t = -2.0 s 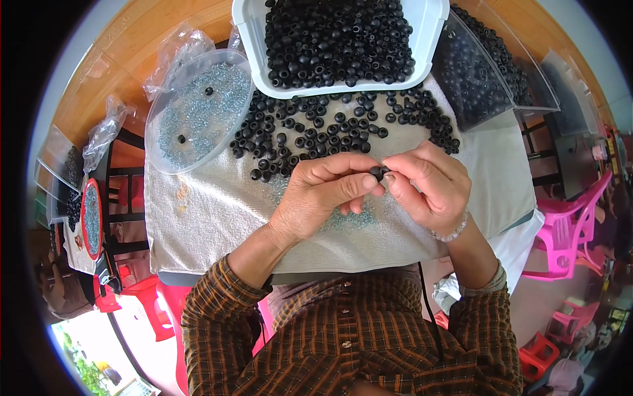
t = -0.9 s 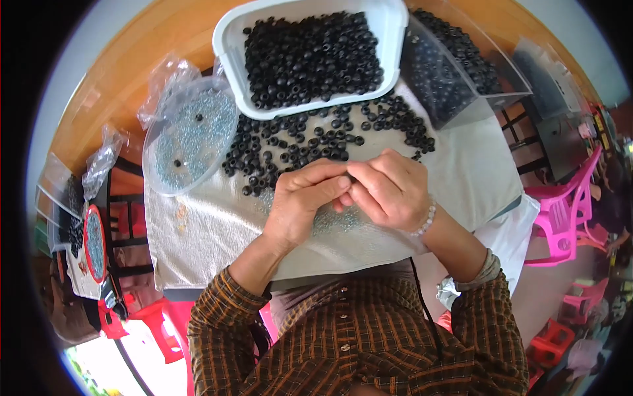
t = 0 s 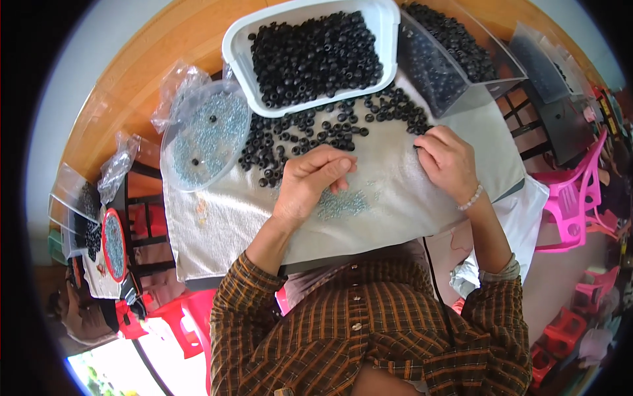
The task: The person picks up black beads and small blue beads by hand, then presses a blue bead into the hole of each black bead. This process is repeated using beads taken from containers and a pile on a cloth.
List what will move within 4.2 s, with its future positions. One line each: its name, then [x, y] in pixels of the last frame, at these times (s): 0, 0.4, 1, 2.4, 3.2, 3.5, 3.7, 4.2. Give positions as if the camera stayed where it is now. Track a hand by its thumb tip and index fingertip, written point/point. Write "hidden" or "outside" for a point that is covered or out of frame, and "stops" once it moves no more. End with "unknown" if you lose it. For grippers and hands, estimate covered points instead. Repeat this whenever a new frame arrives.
black round bead: hidden hidden hidden [347, 154] [355, 163] stops
small blue bead: hidden hidden hidden hidden [383, 171] [367, 164] [365, 167] hidden
left hand: [343, 163]/[353, 165] [336, 159]/[346, 157] [356, 172]/[360, 163] [343, 163]/[345, 150] [350, 171]/[353, 159] [353, 173]/[355, 162] [355, 176]/[356, 165] [351, 172]/[353, 161]
right hand: [422, 149]/[419, 146] [373, 190]/[373, 188] [368, 160]/[366, 155] [380, 155]/[378, 148] [392, 172]/[394, 168] [376, 162]/[378, 156] [374, 167]/[376, 162] [368, 175]/[369, 166]

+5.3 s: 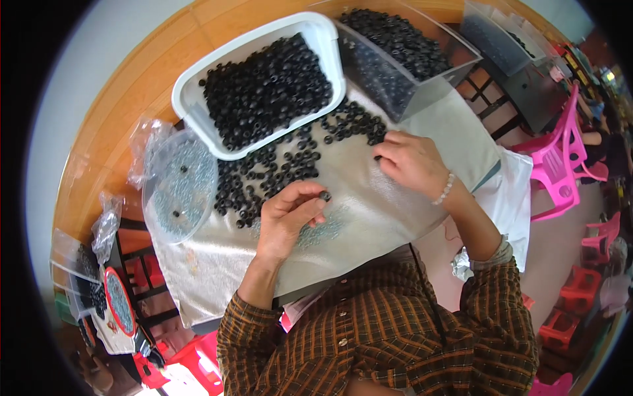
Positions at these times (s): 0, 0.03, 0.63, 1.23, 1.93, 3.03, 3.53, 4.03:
black round bead: [324, 196] [324, 196] [314, 201] [273, 174] [275, 177] [308, 177] stops
small black plug bead: [377, 157] [377, 158] hidden hidden hidden [314, 171] [313, 175] hidden
left hand: [320, 202]/[323, 190] [320, 202]/[323, 190] [307, 205]/[311, 194] [266, 176]/[270, 166] [267, 181]/[270, 166] [303, 186]/[303, 172] stops
right hand: [388, 158]/[382, 153] [387, 158]/[383, 154] [351, 156]/[356, 151] [295, 178]/[295, 173] [295, 178]/[287, 172] [320, 174]/[313, 164] [318, 177]/[313, 168] [315, 180]/[307, 169]

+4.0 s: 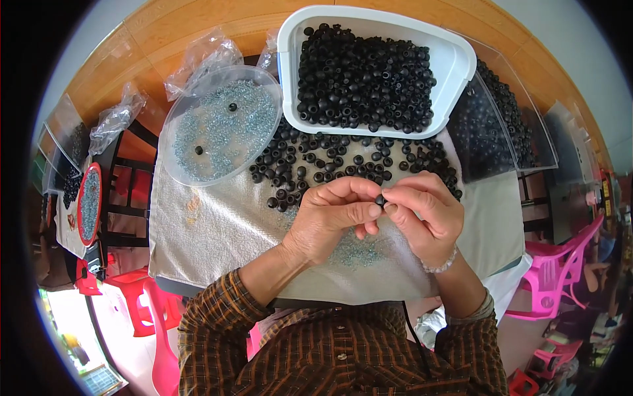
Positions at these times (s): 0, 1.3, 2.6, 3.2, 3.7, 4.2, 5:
right hand: [388, 205]/[391, 191] [390, 202]/[394, 188] [391, 206]/[388, 194] [394, 201]/[395, 189] [390, 200]/[393, 190] [384, 201]/[388, 184] [464, 174]/[478, 164]

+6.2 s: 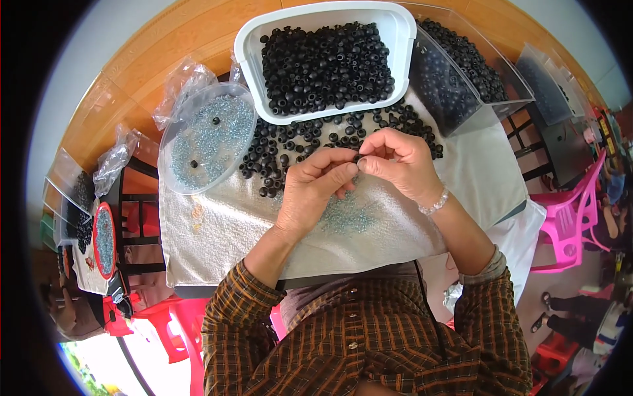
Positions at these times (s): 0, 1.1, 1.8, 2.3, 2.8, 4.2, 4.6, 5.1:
black round bead: [359, 158] [354, 160] [353, 156] [353, 163] [360, 171] [360, 170] stops
left hand: [350, 166]/[354, 156] [345, 163]/[353, 154] [344, 163]/[349, 150] [353, 172]/[347, 158] [357, 178]/[353, 164] [352, 170]/[359, 160] [357, 171]/[366, 164] [356, 170]/[366, 164]
right hand: [363, 160]/[363, 153] [429, 167]/[423, 159] [375, 206]/[373, 201] [375, 168]/[374, 162] [368, 175]/[370, 165] [365, 179]/[369, 165] [383, 173]/[383, 164] [426, 167]/[424, 158]

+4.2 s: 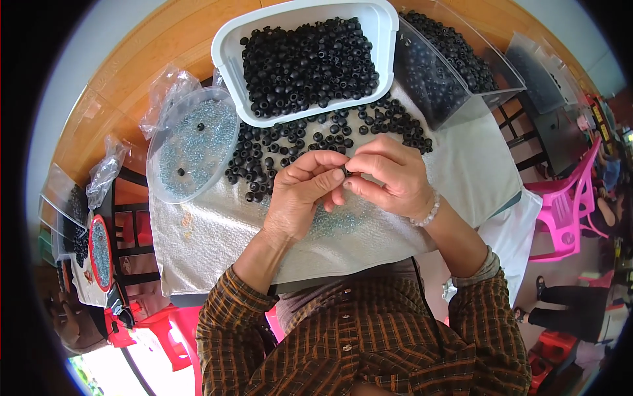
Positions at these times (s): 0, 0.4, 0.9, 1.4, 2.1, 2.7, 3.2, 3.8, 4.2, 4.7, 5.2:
black round bead: [345, 170] [348, 170] [350, 168] [351, 170] [354, 171] [355, 174] [356, 176] [358, 177] [359, 181] [361, 189] [366, 188]
small black plug bead: hidden hidden [408, 159] [368, 168] [362, 169] [362, 170] [363, 171] [363, 171] hidden hidden hidden
left hand: [336, 170]/[344, 159] [342, 171]/[352, 163] [341, 170]/[351, 163] [341, 172]/[351, 161] [346, 175]/[355, 162] [350, 178]/[356, 168] [348, 178]/[354, 167] [348, 179]/[355, 169] [351, 183]/[361, 174] [353, 191]/[362, 184] [356, 190]/[366, 182]
right hand: [350, 179]/[353, 165] [368, 172]/[367, 163] [415, 162]/[412, 154] [376, 169]/[369, 163] [370, 171]/[363, 163] [364, 171]/[369, 165] [372, 174]/[374, 168] [365, 178]/[370, 166] [365, 181]/[370, 170] [365, 189]/[371, 184] [370, 190]/[377, 180]

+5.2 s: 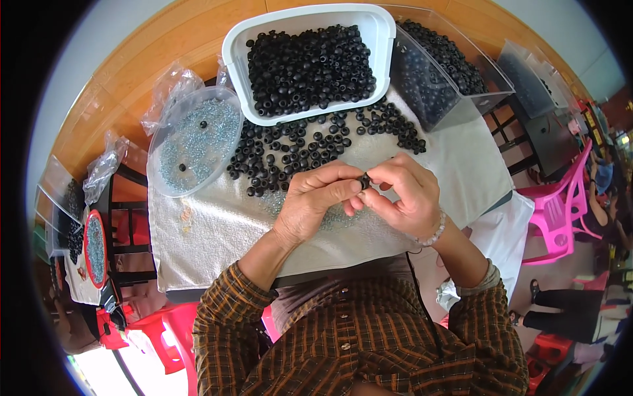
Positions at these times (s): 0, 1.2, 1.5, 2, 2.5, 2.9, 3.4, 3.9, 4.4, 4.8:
left hand: [354, 185]/[364, 178] [354, 186]/[363, 178] [355, 187]/[362, 178] [355, 187]/[362, 182] [358, 185]/[366, 178] [357, 183]/[365, 178] [355, 182]/[364, 176] [353, 181]/[365, 181] [358, 183]/[368, 181] [341, 161]/[350, 161]
right hand: [368, 184]/[374, 173] [377, 178]/[373, 173] [374, 178]/[372, 171] [372, 178]/[371, 172] [372, 172]/[367, 163] [375, 180]/[374, 169] [367, 188]/[369, 168] [365, 190]/[363, 178] [374, 185]/[374, 168] [468, 69]/[468, 53]

